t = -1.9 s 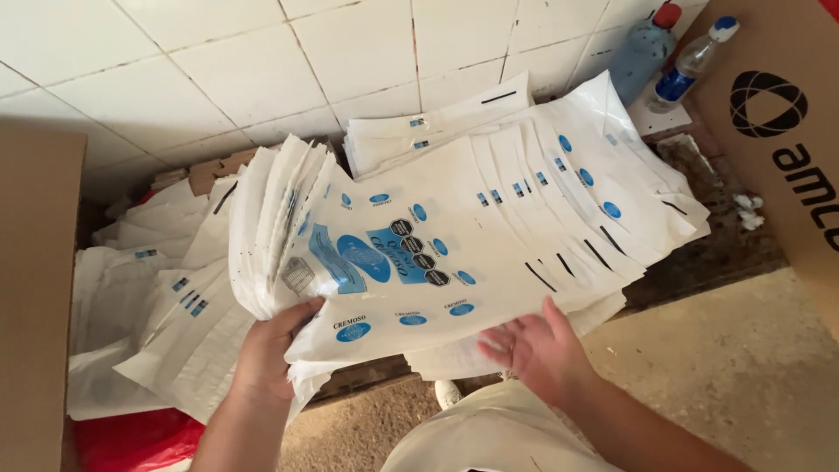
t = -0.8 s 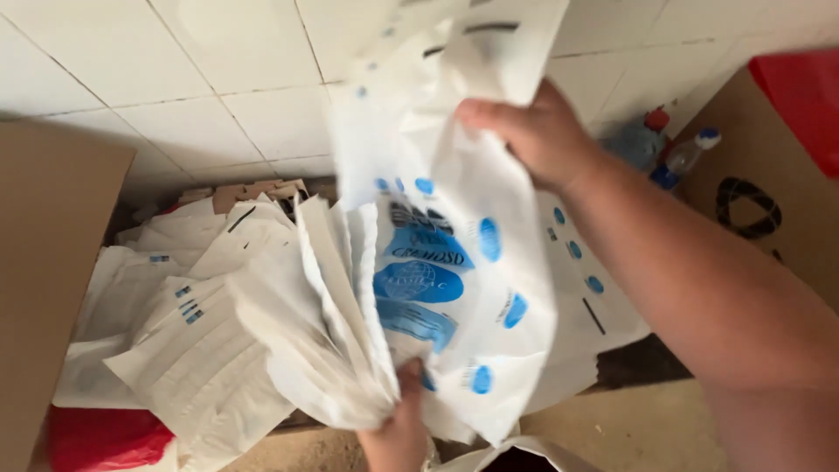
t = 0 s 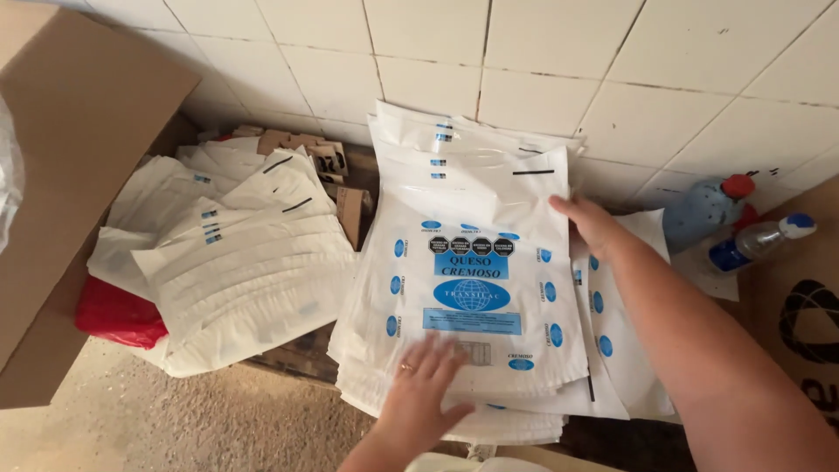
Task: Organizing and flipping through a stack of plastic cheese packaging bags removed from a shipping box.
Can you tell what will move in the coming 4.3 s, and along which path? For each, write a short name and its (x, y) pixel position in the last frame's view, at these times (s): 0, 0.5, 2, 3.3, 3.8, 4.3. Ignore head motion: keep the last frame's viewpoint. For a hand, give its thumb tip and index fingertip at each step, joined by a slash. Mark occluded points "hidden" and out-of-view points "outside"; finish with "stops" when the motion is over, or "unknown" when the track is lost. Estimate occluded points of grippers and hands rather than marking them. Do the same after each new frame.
bundle of white cheese bags with blue print: (465, 262) (469, 280) (467, 261) (477, 381) stops
bundle of white cheese bags with blue print: (623, 328) (623, 328) (582, 337) hidden (477, 241) (476, 257)
left hand: (477, 405)/(470, 352) (452, 399)/(436, 335) (417, 327)/(416, 328) (434, 396)/(449, 366) (425, 412)/(447, 371) (436, 407)/(437, 369)
right hand: (548, 198)/(545, 208) (551, 247)/(537, 244) (583, 423)/(594, 469) unknown

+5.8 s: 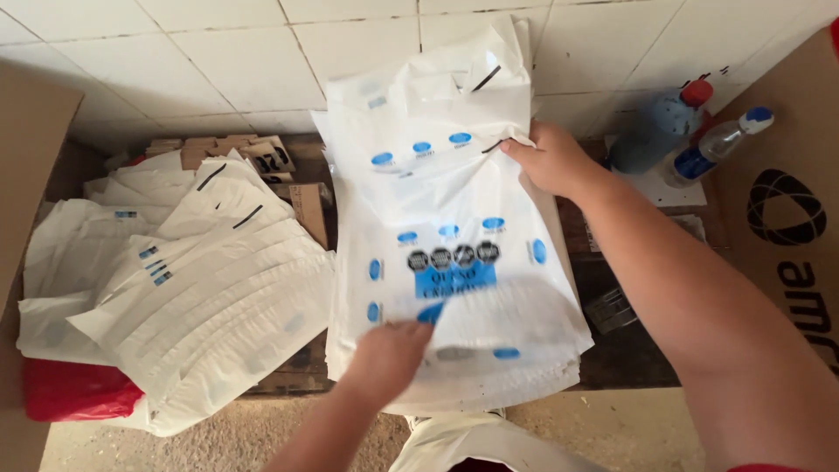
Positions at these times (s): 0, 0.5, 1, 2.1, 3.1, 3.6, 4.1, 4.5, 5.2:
bundle of white cheese bags with blue print: (452, 236) (450, 255) (454, 249) (441, 249) stops
fanned bundle of white plastic bags: (210, 299) (210, 299) (210, 299) (210, 299) (210, 299) (210, 299) (210, 299) (210, 299) (212, 279)
left hand: (410, 345)/(421, 344) (441, 380)/(438, 367) (416, 402)/(438, 390) (451, 378)/(435, 307) (451, 375)/(438, 309) (360, 353)/(371, 333) (267, 350)/(266, 323) (275, 351)/(269, 316) (238, 337)/(251, 312)
right hand: (505, 143)/(497, 144) (520, 193)/(536, 153) (531, 144)/(533, 148) (519, 246)/(521, 216) (479, 333)/(479, 278) (452, 321)/(454, 270) stops

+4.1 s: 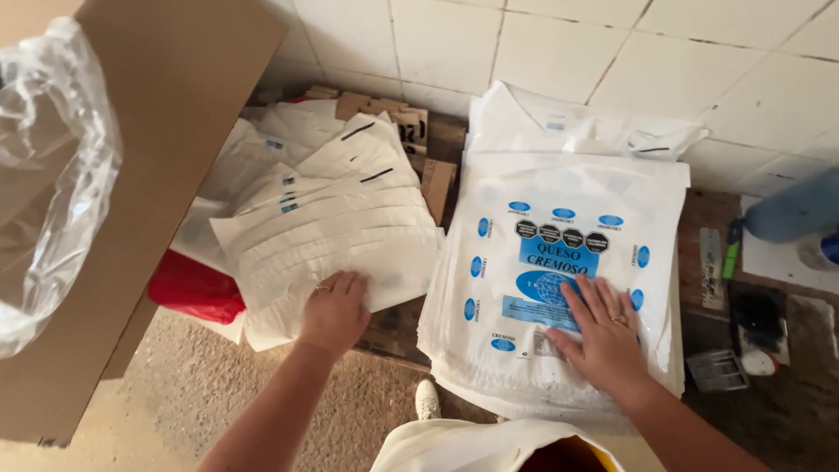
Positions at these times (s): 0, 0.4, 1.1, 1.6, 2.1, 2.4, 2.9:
fanned bundle of white plastic bags: (334, 236) (334, 236) (336, 226) (383, 194) (827, 100) (617, 185) (580, 198)
left hand: (363, 305)/(368, 281) (365, 310)/(370, 276) (339, 286)/(354, 267) (269, 273)/(287, 219) (584, 117)/(662, 90) (571, 247)/(591, 218) (548, 260)/(555, 229)
right hand: (552, 333)/(563, 284) (549, 333)/(562, 285) (552, 333)/(565, 287) (558, 333)/(573, 285) (560, 335)/(578, 287) stops

